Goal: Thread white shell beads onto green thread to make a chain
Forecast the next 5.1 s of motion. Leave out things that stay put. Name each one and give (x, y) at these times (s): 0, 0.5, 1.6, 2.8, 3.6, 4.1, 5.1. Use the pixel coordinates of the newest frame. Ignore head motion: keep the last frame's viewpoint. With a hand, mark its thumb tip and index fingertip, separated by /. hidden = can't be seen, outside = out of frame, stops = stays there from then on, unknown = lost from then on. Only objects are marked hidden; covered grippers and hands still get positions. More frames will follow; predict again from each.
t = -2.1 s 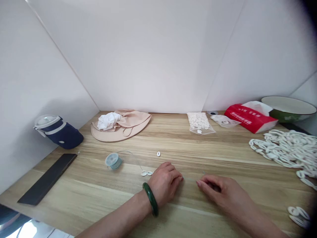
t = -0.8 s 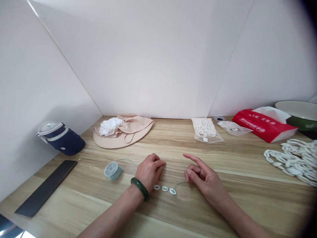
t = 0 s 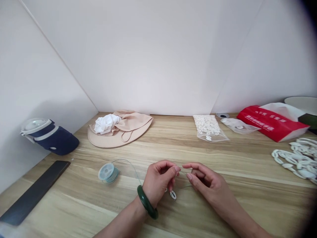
green thread strung with white shells: (173, 194) (173, 194) (171, 190) (172, 190) (172, 190) (174, 190) (148, 189)
left hand: (181, 166)/(180, 174) (179, 165)/(183, 167) (180, 169)/(180, 165) (182, 170)/(184, 165) (183, 171)/(185, 167) (185, 173)/(186, 168) (182, 175)/(186, 164)
right hand: (188, 174)/(182, 167) (188, 172)/(188, 174) (194, 174)/(194, 177) (190, 176)/(191, 182) (187, 174)/(186, 179) (186, 176)/(185, 182) (184, 179)/(182, 179)

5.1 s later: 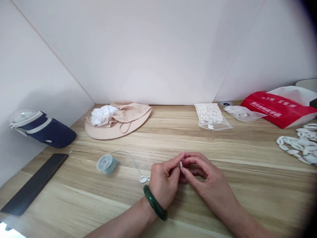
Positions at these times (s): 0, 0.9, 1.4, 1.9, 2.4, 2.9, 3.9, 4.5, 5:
green thread strung with white shells: (148, 178) (147, 179) (169, 174) (175, 176) (184, 159) (191, 157) (184, 163) (184, 164) (187, 163)
white cowrie shell bead: (181, 165) (182, 165) (185, 169) (188, 167) (188, 167) (184, 163) (179, 165) (181, 167) (182, 161)
left hand: (183, 164)/(187, 153) (182, 165)/(180, 147) (179, 161)/(178, 145) (177, 156)/(175, 142) (192, 167)/(195, 169) (189, 164)/(188, 161) (182, 157)/(181, 163) (183, 158)/(183, 165) (186, 162)/(183, 154)
right hand: (185, 168)/(183, 168) (184, 167)/(183, 169) (188, 164)/(187, 160) (186, 163)/(187, 168) (189, 162)/(189, 166) (197, 160)/(195, 167) (187, 165)/(186, 169) (187, 166)/(187, 170) (192, 164)/(190, 166)

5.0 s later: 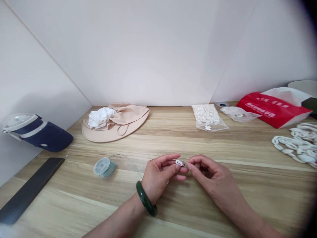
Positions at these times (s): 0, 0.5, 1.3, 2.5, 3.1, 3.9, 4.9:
white cowrie shell bead: (179, 163) (180, 164) (181, 165) (181, 166) (178, 170) (180, 171) (180, 162)
left hand: (183, 164)/(181, 156) (185, 167)/(180, 153) (186, 167)/(181, 154) (188, 167)/(188, 163) (182, 162)/(183, 170) (183, 163)/(184, 170) (183, 164)/(178, 150)

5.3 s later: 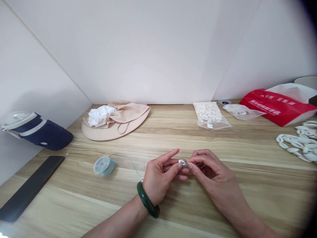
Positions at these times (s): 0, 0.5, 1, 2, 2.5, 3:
green thread strung with white shells: (187, 163) (187, 164) (184, 166) (176, 169) (186, 177) (192, 172)
white cowrie shell bead: (182, 162) (183, 163) (182, 166) (175, 164) (183, 188) (200, 165)
left hand: (185, 164)/(179, 149) (186, 164)/(180, 149) (186, 161)/(181, 149) (175, 155)/(172, 138) (185, 163)/(190, 140) (185, 178)/(185, 182)
right hand: (191, 164)/(189, 168) (189, 164)/(188, 167) (190, 169)/(185, 169) (191, 165)/(185, 154) (188, 172)/(183, 176) (209, 151)/(207, 155)

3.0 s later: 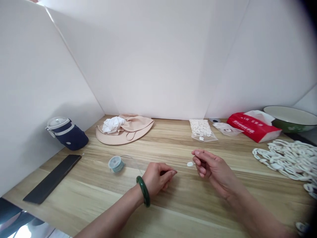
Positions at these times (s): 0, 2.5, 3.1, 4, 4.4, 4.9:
green thread strung with white shells: (183, 168) (167, 178) (170, 176) (170, 176) (169, 175) (159, 176)
white cowrie shell bead: (190, 164) (179, 190) (186, 186) (196, 180) (196, 180) hidden
white cowrie shell bead: hidden hidden (192, 165) (195, 189) (197, 205) (181, 186)
left hand: (178, 172)/(179, 178) (199, 170)/(211, 175) (191, 157)/(193, 157) (189, 150)/(193, 147) (198, 210)/(212, 208) (186, 188)/(191, 187)
right hand: (194, 152)/(194, 156) (211, 205)/(210, 213) (202, 160)/(203, 166) (205, 160)/(203, 163) (201, 170)/(203, 180) (201, 165)/(199, 171)

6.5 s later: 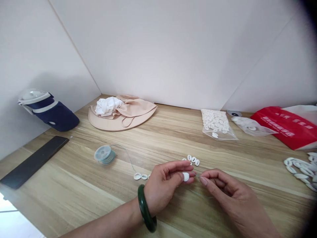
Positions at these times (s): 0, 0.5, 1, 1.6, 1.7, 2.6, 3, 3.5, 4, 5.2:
white cowrie shell bead: (186, 177) (190, 182) (191, 175) (189, 172) (189, 172) (188, 173) (188, 174) (188, 175) (190, 178) (189, 186)
left hand: (192, 173)/(194, 166) (199, 183)/(192, 157) (195, 177)/(197, 172) (194, 177)/(193, 166) (194, 178)/(193, 167) (194, 179)/(193, 168) (194, 180)/(192, 169) (197, 184)/(193, 171) (196, 186)/(198, 173) (192, 183)/(193, 169)
right hand: (200, 179)/(199, 182) (195, 186)/(194, 188) (201, 179)/(199, 182) (205, 184)/(203, 185) (205, 183)/(203, 185) (204, 182)/(202, 186) (204, 182)/(202, 185) (200, 183)/(198, 186) (198, 185)/(194, 187) (193, 191)/(189, 184)

